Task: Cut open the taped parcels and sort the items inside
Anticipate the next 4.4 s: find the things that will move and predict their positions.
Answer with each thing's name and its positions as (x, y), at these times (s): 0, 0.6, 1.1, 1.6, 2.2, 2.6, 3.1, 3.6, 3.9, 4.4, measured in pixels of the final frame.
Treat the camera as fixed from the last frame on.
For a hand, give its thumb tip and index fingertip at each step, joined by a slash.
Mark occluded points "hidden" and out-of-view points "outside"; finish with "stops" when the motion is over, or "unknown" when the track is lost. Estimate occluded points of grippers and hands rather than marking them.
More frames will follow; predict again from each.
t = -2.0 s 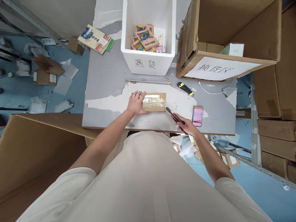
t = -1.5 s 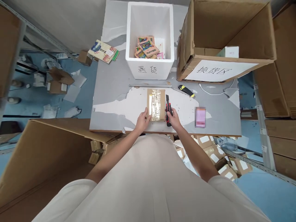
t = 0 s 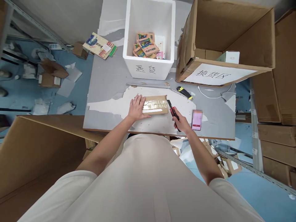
small brown cardboard parcel: (155, 105) (155, 106) (155, 106) (156, 108) (155, 107) (153, 107) (154, 114) (154, 114) (154, 111) (153, 103)
red and black utility knife: (174, 113) (174, 113) (172, 118) (171, 121) (179, 122) (173, 112) (173, 113) (173, 120) (175, 105) (162, 105)
left hand: (151, 117)/(146, 98) (151, 116)/(146, 99) (152, 117)/(146, 99) (153, 118)/(147, 99) (151, 119)/(144, 96) (141, 117)/(141, 112) (140, 115)/(141, 113) (142, 124)/(142, 119) (141, 115)/(139, 110) (147, 115)/(150, 112)
right hand: (173, 118)/(174, 108) (176, 119)/(174, 108) (173, 124)/(174, 112) (171, 130)/(174, 118) (175, 128)/(181, 120) (166, 116)/(170, 114) (168, 116)/(170, 116) (167, 126)/(170, 125) (170, 110)/(173, 111) (161, 109)/(153, 103)

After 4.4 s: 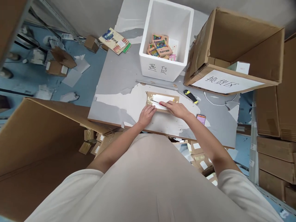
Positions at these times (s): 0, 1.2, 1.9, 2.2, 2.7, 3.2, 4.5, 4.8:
small brown cardboard parcel: (161, 102) (162, 103) (162, 103) (163, 104) (165, 105) (167, 104) (166, 99) (163, 108)
red and black utility knife: (170, 105) (182, 104) (167, 99) (174, 102) (199, 112) (190, 117) (188, 119) (179, 113)
left hand: (154, 113)/(157, 110) (152, 110)/(157, 109) (152, 111)/(156, 110) (152, 111)/(157, 110) (152, 111)/(157, 109) (160, 115)/(161, 94) (162, 111)/(155, 94) (153, 116)/(154, 109)
right hand: (169, 109)/(162, 102) (184, 108)/(174, 104) (168, 104)/(157, 101) (176, 107)/(165, 104) (204, 118)/(190, 111) (186, 118)/(186, 111) (183, 118)/(184, 114) (170, 112)/(174, 109)

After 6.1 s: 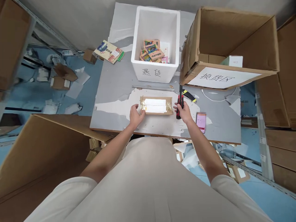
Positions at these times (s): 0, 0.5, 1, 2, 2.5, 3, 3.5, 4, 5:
red and black utility knife: (180, 102) (173, 107) (172, 113) (177, 124) stops
left hand: (145, 111)/(139, 105) (154, 116)/(151, 97) (154, 115)/(151, 97) (157, 125)/(154, 112) (156, 126)/(154, 111) (157, 127)/(155, 111) (158, 127)/(155, 111) (151, 119)/(149, 99) (146, 114)/(146, 96)
right hand: (178, 104)/(177, 101) (177, 118)/(175, 107) (178, 127)/(174, 113) (170, 110)/(174, 99) (159, 96)/(160, 95) (157, 98)/(156, 95) (147, 93)/(148, 92) (163, 102)/(159, 99) (168, 114)/(163, 108)

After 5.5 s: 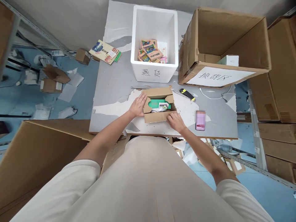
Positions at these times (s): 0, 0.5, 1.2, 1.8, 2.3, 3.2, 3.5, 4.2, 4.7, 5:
small brown cardboard parcel: (159, 105) (159, 101) (158, 105) (159, 105) (157, 105) (153, 90) stops
green and white product box: (158, 103) (158, 103) (158, 103) (160, 104) (151, 99) (164, 126) (164, 126) (163, 127) (163, 125) (162, 123)
left hand: (148, 114)/(147, 96) (154, 110)/(154, 108) (151, 120)/(143, 98) (151, 119)/(142, 98) (151, 116)/(141, 96) (162, 135)/(156, 113) (163, 132)/(157, 114) (162, 134)/(162, 118) (162, 132)/(159, 121) (162, 131)/(161, 116)
right hand: (170, 119)/(168, 118) (168, 105)/(163, 105) (173, 113)/(175, 101) (148, 110)/(144, 103) (158, 104)/(157, 97) (166, 131)/(165, 121) (163, 129)/(163, 120) (164, 129)/(163, 120) (168, 129)/(169, 120) (170, 126)/(168, 121)

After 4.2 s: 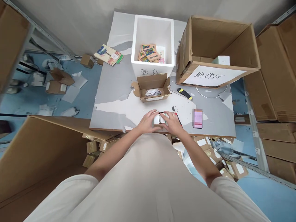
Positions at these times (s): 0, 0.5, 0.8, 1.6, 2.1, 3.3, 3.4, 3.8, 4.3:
green and white product box: (159, 120) (160, 119) (160, 117) (159, 118) (159, 125) stops
light blue bottle: hidden (159, 118) (159, 118) (164, 115) (163, 100) (163, 95) stops
left hand: (159, 128)/(159, 113) (159, 127)/(156, 117) (159, 126)/(158, 112) (160, 126)/(158, 114) (160, 123)/(149, 103) (148, 115)/(152, 110) (148, 115)/(153, 110) (157, 119)/(148, 105) (147, 114)/(155, 110)
right hand: (161, 124)/(160, 115) (164, 123)/(165, 115) (166, 121)/(164, 116) (162, 119)/(164, 112) (177, 84)/(175, 79) (178, 77)/(172, 69) (180, 77)/(172, 69) (178, 76)/(174, 68) (178, 79)/(175, 70)

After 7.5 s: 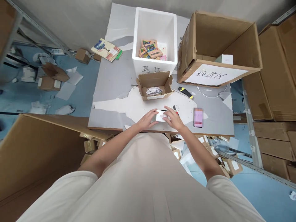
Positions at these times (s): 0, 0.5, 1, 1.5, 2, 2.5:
small brown cardboard parcel: (155, 86) (155, 85) (156, 85) (157, 86) (155, 87) (154, 109)
green and white product box: (161, 116) (163, 116) (188, 86) (212, 58) (209, 57) (209, 57)
left hand: (158, 123)/(159, 113) (147, 100)/(149, 95) (147, 100)/(149, 97) (147, 103)/(148, 98) (147, 105)/(141, 94) (145, 119)/(139, 111)

